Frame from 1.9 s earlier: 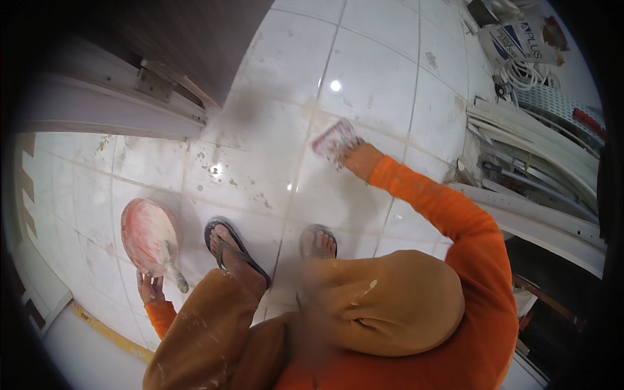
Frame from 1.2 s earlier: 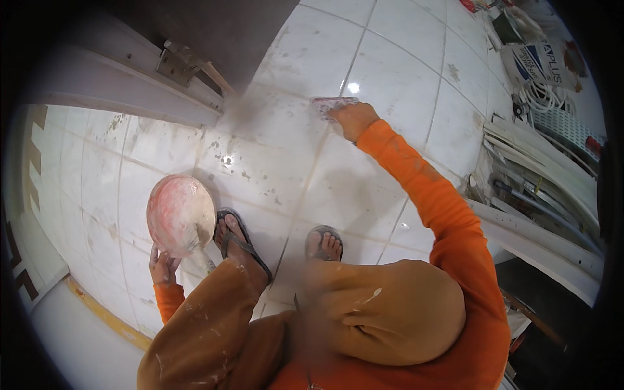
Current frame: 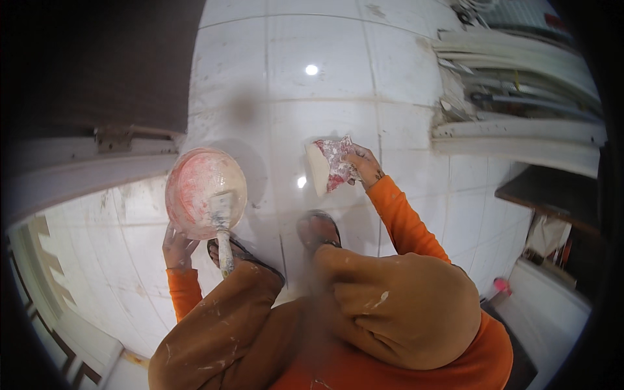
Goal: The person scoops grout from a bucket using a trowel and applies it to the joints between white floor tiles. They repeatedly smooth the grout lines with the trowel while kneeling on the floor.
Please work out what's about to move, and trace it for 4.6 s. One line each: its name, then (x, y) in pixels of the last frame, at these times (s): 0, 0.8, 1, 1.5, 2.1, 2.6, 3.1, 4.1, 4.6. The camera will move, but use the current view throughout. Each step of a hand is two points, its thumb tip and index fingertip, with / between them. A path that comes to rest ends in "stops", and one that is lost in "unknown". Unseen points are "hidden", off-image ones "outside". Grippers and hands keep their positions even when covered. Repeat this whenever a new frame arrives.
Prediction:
round red plastic grout bucket: (206, 193) (321, 146) (326, 150) stops
flat red plastic grout spreader: (331, 164) (380, 149) (318, 146) (242, 163) (248, 167) (255, 162) (250, 158) (268, 168) (293, 167)
grout-covered metal putty knife: (224, 230) (319, 213) (319, 213) (294, 213) (360, 193) (319, 196) (322, 187) (313, 177) (337, 135)
left hand: (183, 231)/(178, 218) (281, 149)/(271, 132) (291, 165)/(294, 152) (224, 179)/(227, 167) (229, 173)/(235, 158) (239, 165)/(244, 150) (237, 162)/(238, 145) (264, 171)/(261, 150) (282, 171)/(284, 154)
right hand: (342, 156)/(335, 153) (389, 163)/(390, 153) (336, 160)/(333, 148) (304, 222)/(298, 200) (369, 201)/(368, 185) (350, 213)/(341, 190) (344, 213)/(336, 187) (328, 208)/(322, 184) (342, 168)/(341, 152)

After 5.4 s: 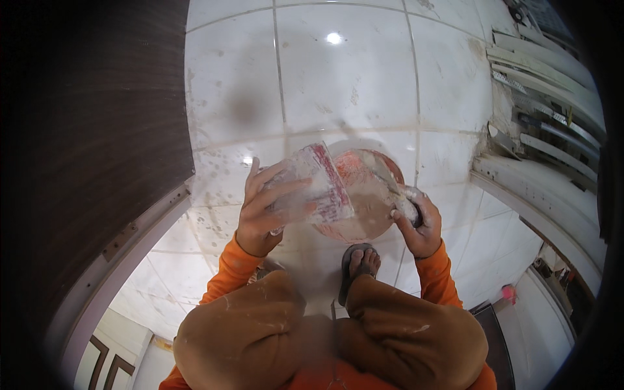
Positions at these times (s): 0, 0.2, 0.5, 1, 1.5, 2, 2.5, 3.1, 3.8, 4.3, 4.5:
flat red plastic grout spreader: (308, 188) (305, 184) (301, 187) (299, 187) (282, 196) (322, 203) (280, 227) (309, 277) (308, 251) (323, 244) (345, 236)
grout-covered metal putty knife: (390, 187) (364, 197) (363, 208) (400, 180) (391, 216) (355, 230) (386, 226) (368, 285) (392, 229) (368, 228) (390, 240)
left hand: (299, 210)/(312, 208) (301, 214)/(305, 210) (304, 216)/(296, 215) (283, 201)/(287, 191) (263, 204)/(269, 187) (308, 214)/(313, 197) (285, 237)/(287, 225) (301, 287)/(299, 290) (298, 265)/(300, 269) (308, 254)/(314, 261) (326, 247)/(335, 253)
right hand: (396, 212)/(398, 189) (384, 213)/(376, 199) (389, 219)/(379, 208) (410, 202)/(412, 189) (407, 228)/(410, 219) (369, 241)/(371, 231) (396, 245)/(392, 228) (383, 284)/(380, 285) (393, 255)/(399, 237) (367, 243)/(378, 222) (333, 279)/(340, 237)

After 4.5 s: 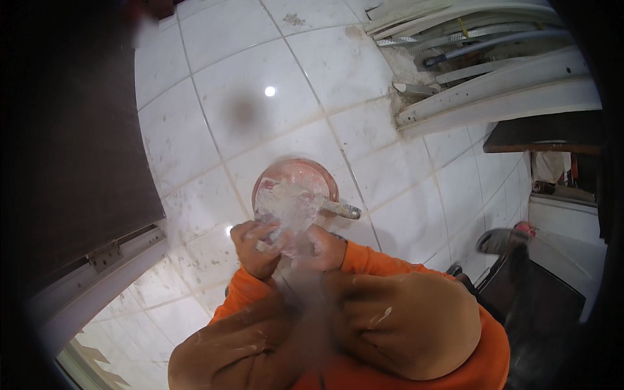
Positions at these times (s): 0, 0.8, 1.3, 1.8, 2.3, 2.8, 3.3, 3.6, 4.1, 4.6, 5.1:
round red plastic grout bucket: (295, 196) (296, 204) (300, 211) (278, 204) (276, 206) (292, 205) (291, 197) stops
flat red plastic grout spreader: (288, 217) (377, 158) (376, 163) (375, 152) (352, 137) (367, 153) (358, 120) (352, 116) (323, 47) (303, 10) (424, 194)
grout-covered metal putty knife: (330, 206) (325, 209) (326, 212) (314, 197) (304, 194) (320, 199) stops
left hand: (279, 236)/(283, 234) (267, 223)/(256, 208) (265, 232)/(257, 213) (244, 232)/(238, 213) (253, 225)/(244, 217) (261, 223)/(254, 212) (221, 110)/(216, 101) (248, 98)/(236, 88) (225, 73)/(206, 75) (234, 73)/(211, 73) (241, 77)/(218, 67)
right hand: (295, 262)/(283, 219) (382, 169)/(379, 154) (387, 167)/(381, 161) (382, 156)/(379, 145) (362, 143)/(356, 132) (378, 157)/(373, 148) (369, 124)/(363, 119) (362, 118)/(357, 111) (330, 48)/(328, 43) (314, 9)/(309, 9) (438, 200)/(430, 185)

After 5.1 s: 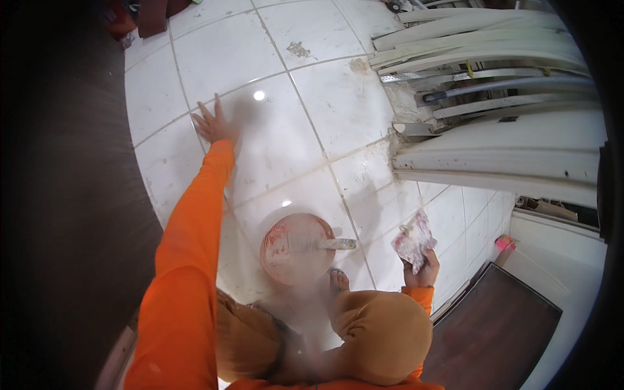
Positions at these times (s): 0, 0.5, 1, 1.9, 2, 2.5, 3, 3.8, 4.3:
round red plastic grout bucket: (297, 251) (296, 240) (276, 167) (262, 126) stops
flat red plastic grout spreader: (414, 240) (472, 247) (467, 147) (310, 45) (305, 43) (324, 53) (354, 12) (334, 3) (344, 26)
grout-covered metal putty knife: (326, 245) (324, 240) (311, 155) (264, 110) stops
left hand: (245, 114)/(220, 101) (287, 216)/(282, 213) (247, 141)/(245, 144) (120, 242)/(115, 248) (136, 286)/(137, 286) (202, 202)/(220, 177) (252, 69)/(218, 54) (277, 67)/(227, 52) (276, 67)/(226, 53)
right hand: (426, 248)/(420, 231) (480, 259)/(480, 242) (488, 160)/(477, 138) (322, 43)/(315, 41) (316, 43)/(310, 40) (335, 55)/(332, 54) (356, 15)/(357, 11) (350, 9)/(339, 4) (362, 23)/(348, 22)

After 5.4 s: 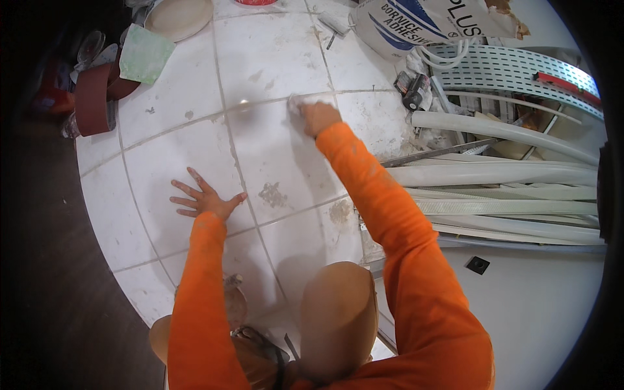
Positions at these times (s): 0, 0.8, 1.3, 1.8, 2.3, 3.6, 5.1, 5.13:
flat red plastic grout spreader: (298, 108) (346, 147) (327, 85) (355, 164) (323, 150) (318, 177) (335, 180) (339, 171)
right hand: (303, 122)/(303, 111) (364, 154)/(347, 142) (353, 92)/(328, 83) (370, 166)/(345, 158) (317, 165)/(318, 149) (323, 192)/(319, 169) (340, 189)/(335, 173) (348, 184)/(342, 168)

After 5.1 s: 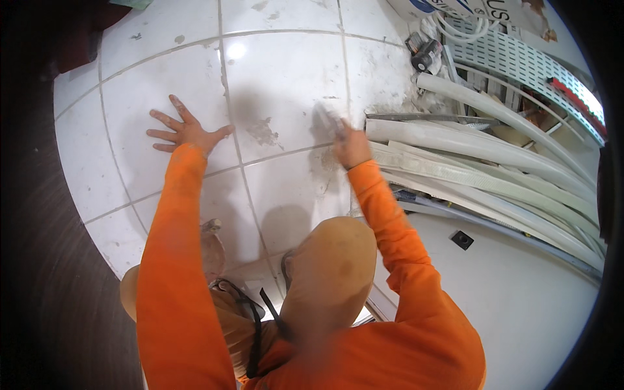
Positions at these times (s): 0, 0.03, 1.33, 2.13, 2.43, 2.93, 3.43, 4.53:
flat red plastic grout spreader: (331, 121) (337, 112) (325, 148) (327, 135) (298, 156) (282, 185) (272, 177) (257, 179)
right hand: (335, 131)/(332, 113) (345, 127)/(340, 110) (319, 170)/(317, 160) (328, 157)/(325, 136) (310, 172)/(302, 149) (289, 199)/(280, 181) (275, 194)/(267, 173) (254, 200)/(247, 174)

